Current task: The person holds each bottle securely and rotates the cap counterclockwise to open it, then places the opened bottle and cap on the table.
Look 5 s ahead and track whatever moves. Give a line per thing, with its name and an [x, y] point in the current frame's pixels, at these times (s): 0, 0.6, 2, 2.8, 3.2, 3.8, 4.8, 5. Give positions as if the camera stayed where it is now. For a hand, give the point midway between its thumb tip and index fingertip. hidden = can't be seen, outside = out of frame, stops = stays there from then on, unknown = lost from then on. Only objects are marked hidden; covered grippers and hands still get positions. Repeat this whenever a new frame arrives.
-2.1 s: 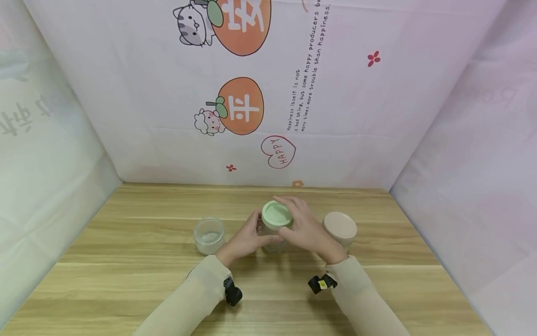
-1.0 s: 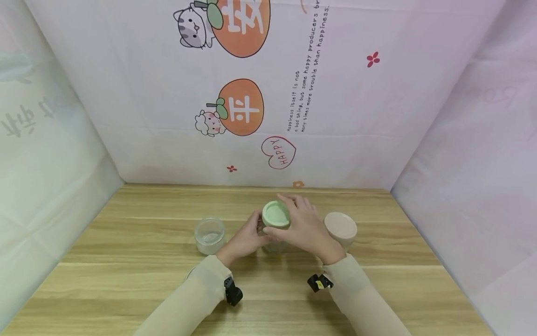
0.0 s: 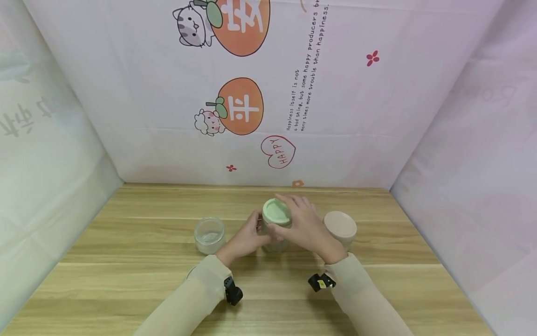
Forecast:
light green jar lid: [277, 212] [280, 211] [294, 232] [293, 256] [290, 267] [280, 274] [277, 277] [277, 277]
right hand: [277, 210] [280, 210] [293, 232] [295, 252] [293, 266] [287, 272] [282, 276] [282, 276]

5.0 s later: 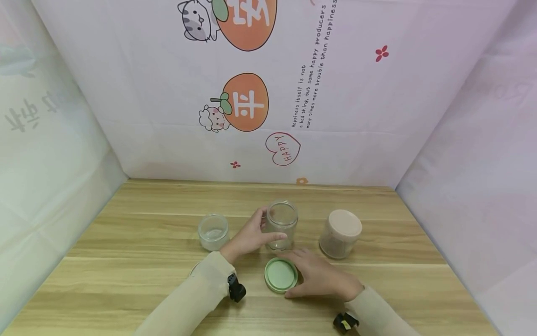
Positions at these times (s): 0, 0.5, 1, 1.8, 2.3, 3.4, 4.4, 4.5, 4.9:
left hand: [283, 221] [283, 221] [284, 220] [286, 211] [298, 209] [337, 232] [343, 232] stops
right hand: [286, 275] [287, 275] [294, 266] [310, 247] [322, 236] [350, 221] stops

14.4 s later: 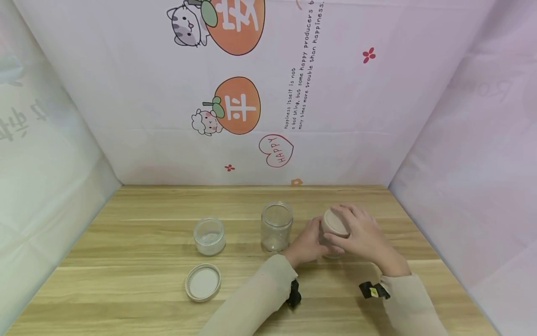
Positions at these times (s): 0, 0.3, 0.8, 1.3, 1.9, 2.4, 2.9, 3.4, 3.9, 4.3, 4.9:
beige jar lid: [338, 222] [338, 221] [339, 221] [339, 219] [342, 219] [348, 220] [356, 226] [362, 232] [366, 241] [364, 254] [357, 271]
right hand: [334, 221] [334, 220] [335, 219] [336, 218] [339, 217] [346, 215] [354, 223] [362, 229] [365, 238] [361, 250] [361, 269]

